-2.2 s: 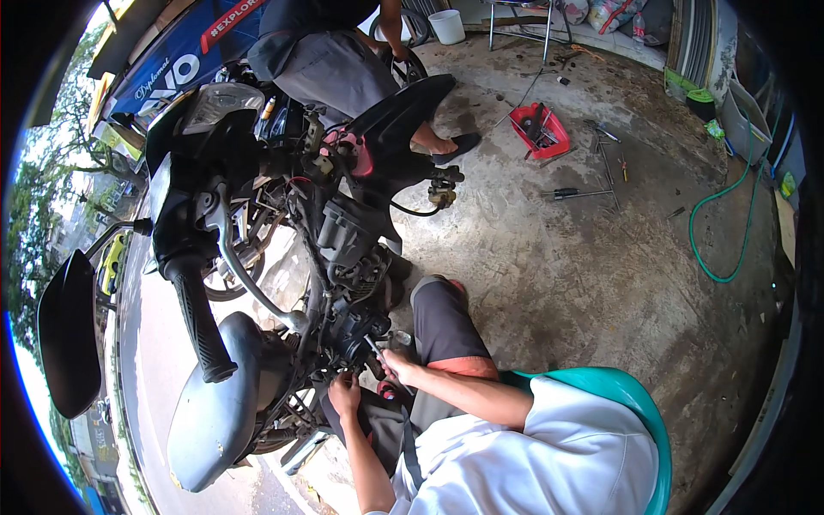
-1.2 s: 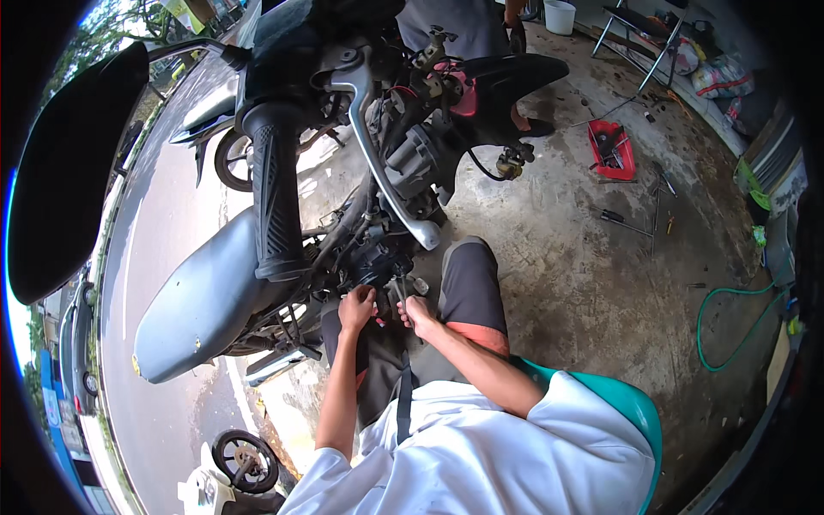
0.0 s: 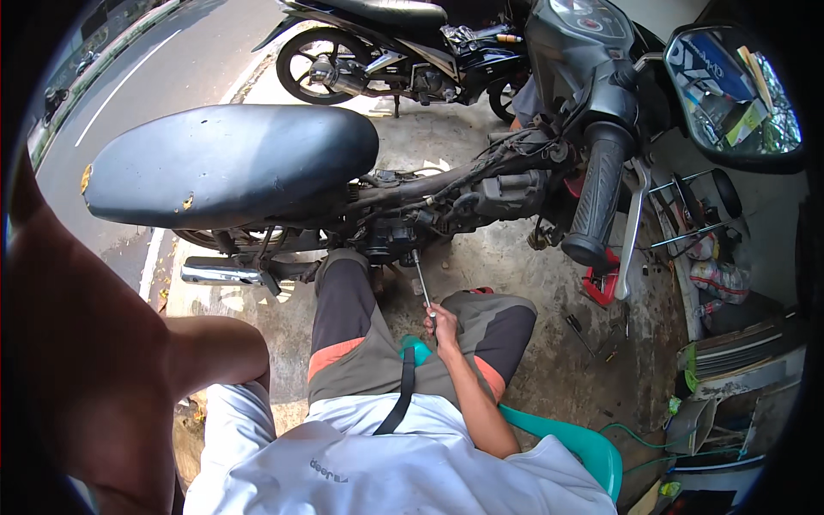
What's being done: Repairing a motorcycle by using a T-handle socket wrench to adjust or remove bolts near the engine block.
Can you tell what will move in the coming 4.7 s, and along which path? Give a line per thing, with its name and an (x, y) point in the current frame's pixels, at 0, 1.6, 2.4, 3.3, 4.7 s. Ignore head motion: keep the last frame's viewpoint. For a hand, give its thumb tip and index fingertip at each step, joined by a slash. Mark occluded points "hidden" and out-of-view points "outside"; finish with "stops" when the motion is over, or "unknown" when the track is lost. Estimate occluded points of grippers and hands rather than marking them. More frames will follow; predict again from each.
metal T-handle socket wrench: (426, 296) hidden (439, 296) (431, 291) (425, 274)
right hand: (433, 309)/(428, 305) (445, 312)/(439, 313) (443, 302)/(436, 303) (436, 306)/(429, 302) (425, 292)/(419, 290)

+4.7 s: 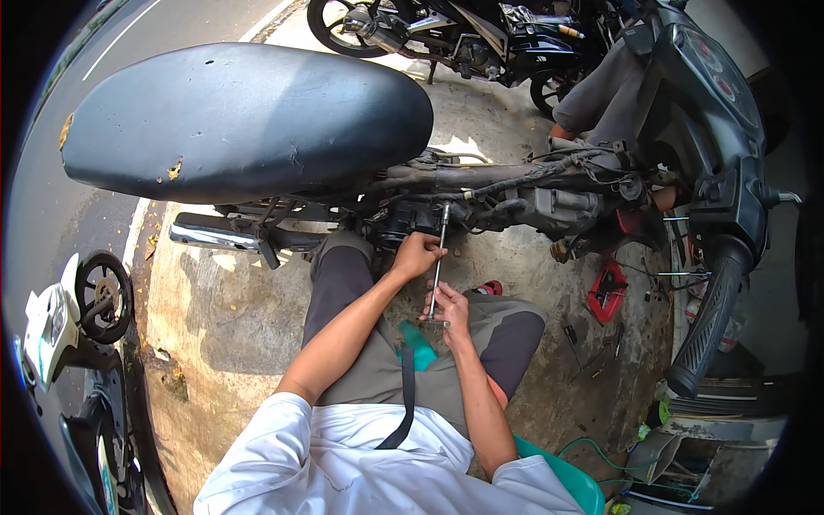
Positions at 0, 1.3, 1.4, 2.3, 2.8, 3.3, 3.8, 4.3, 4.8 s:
left hand: (445, 252)/(438, 242) (446, 258)/(445, 258) (445, 255)/(445, 259) (444, 265)/(441, 270) (443, 264)/(439, 267) (442, 263)/(448, 261) (443, 255)/(446, 252) (447, 263)/(448, 261) (437, 259)/(437, 255)

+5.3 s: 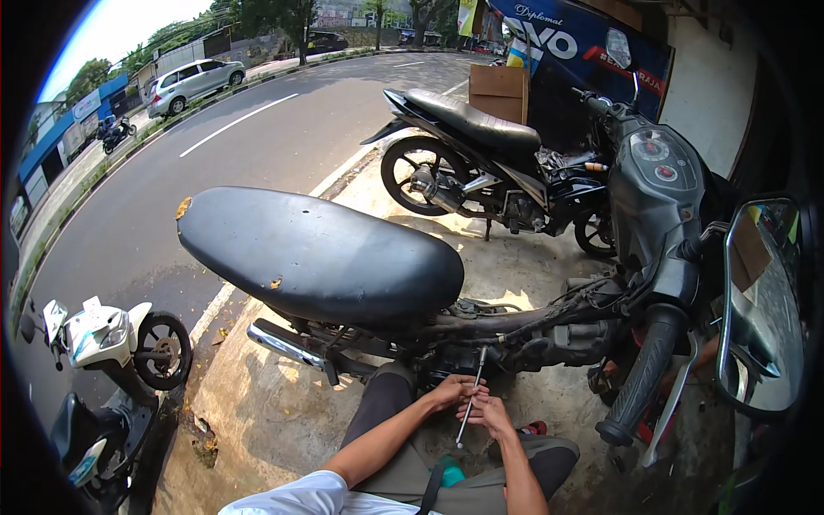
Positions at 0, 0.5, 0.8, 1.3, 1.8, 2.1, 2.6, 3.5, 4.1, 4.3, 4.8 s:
metal T-handle socket wrench: (471, 398) (479, 400) (466, 402) (473, 405) (466, 408) (461, 411) (466, 407) (466, 409) (465, 410) (472, 405) (471, 400)
left hand: (478, 388)/(484, 383) (481, 393)/(484, 389) (467, 395)/(473, 397) (478, 396)/(485, 395) (472, 401)/(468, 401) (471, 393)/(477, 393) (473, 394)/(478, 394) (470, 393)/(474, 388) (473, 396)/(474, 394) (477, 395)/(482, 394) (466, 417)/(475, 417)
right hand: (471, 400)/(466, 403) (472, 410)/(474, 409) (461, 407)/(464, 406) (475, 407)/(470, 409) (461, 415)/(464, 414) (464, 410)/(465, 410) (465, 407)/(462, 412) (468, 405)/(470, 403) (463, 410)/(466, 408) (472, 404)/(469, 402) (474, 392)/(473, 389)

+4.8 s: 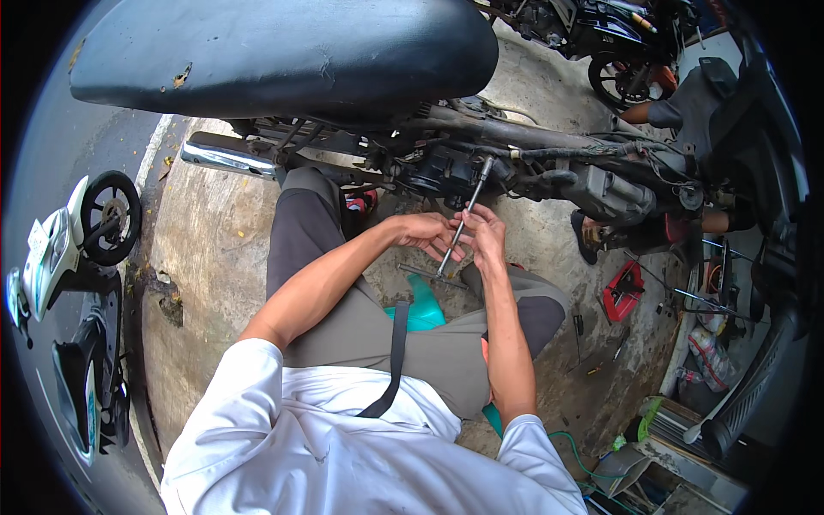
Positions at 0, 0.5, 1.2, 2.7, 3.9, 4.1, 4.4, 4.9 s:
left hand: (455, 244)/(464, 244) (451, 253)/(458, 260) (463, 255)/(462, 256) (459, 249)/(460, 255) (459, 249)/(464, 251) (461, 245)/(466, 249) (459, 243)/(459, 245) (459, 241)/(467, 243)
right hand: (467, 211)/(464, 206) (469, 211)/(463, 206) (466, 204)/(462, 206) (471, 201)/(470, 195) (471, 199)/(468, 192) (473, 197)/(469, 189) (470, 198)/(466, 196) (476, 195)/(469, 199)

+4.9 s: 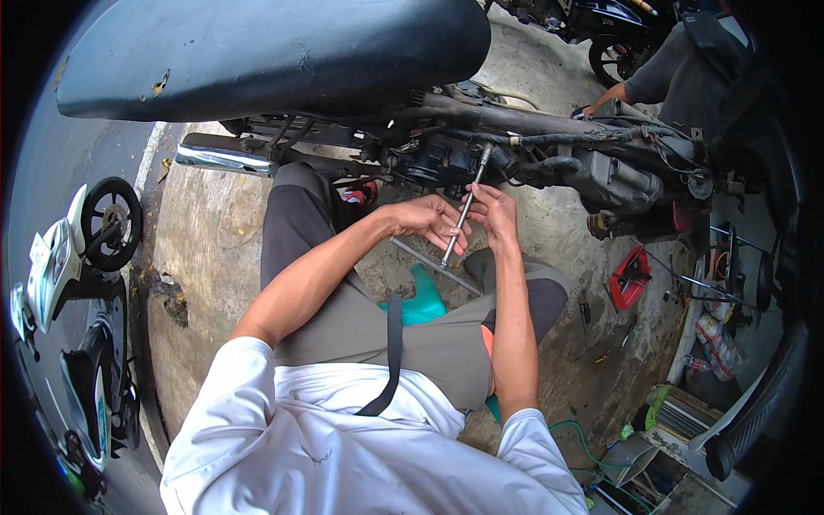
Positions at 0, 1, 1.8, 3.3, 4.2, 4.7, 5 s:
metal T-handle socket wrench: (465, 210) (464, 207) (465, 209) (466, 209) (468, 205) (483, 205) (472, 208)
left hand: (459, 231)/(468, 233) (459, 223)/(461, 225) (462, 230)/(463, 232) (460, 221)/(464, 232) (468, 213)/(473, 227) (480, 219)/(478, 224) (480, 218)/(471, 227)
right hand: (476, 183)/(469, 188) (466, 188)/(467, 197) (470, 190)/(463, 199) (473, 190)/(465, 204) (476, 188)/(471, 196) (489, 183)/(479, 191) (478, 191)/(479, 205)

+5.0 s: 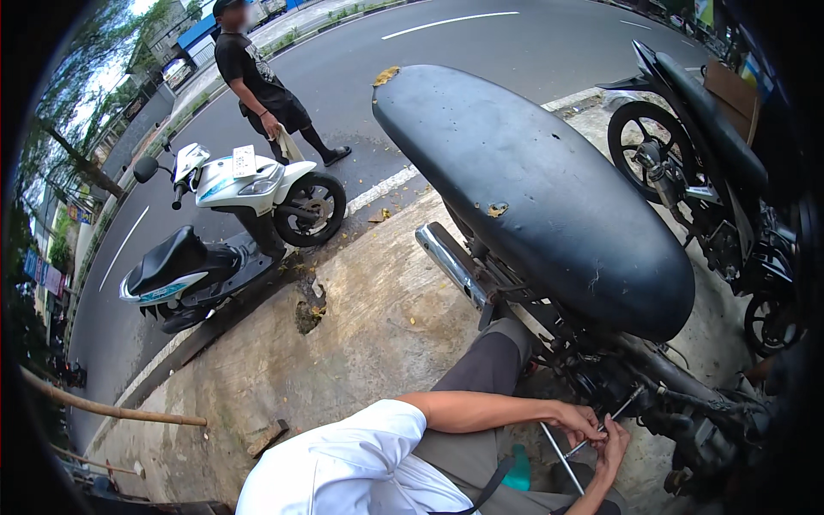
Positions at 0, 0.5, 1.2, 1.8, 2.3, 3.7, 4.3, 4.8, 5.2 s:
left hand: (602, 436)/(591, 439) (593, 439)/(594, 445) (594, 435)/(591, 446) (592, 433)/(583, 437) (590, 436)/(594, 447) (581, 432)/(574, 436) (583, 430)/(586, 438) (576, 435)/(571, 438) (585, 434)/(587, 443)
right hand: (612, 415)/(605, 426) (618, 413)/(601, 416) (609, 417)/(600, 425) (602, 412)/(598, 428) (613, 413)/(598, 421) (590, 413)/(585, 429) (604, 413)/(591, 420) (587, 414)/(586, 429) (605, 417)/(594, 422)

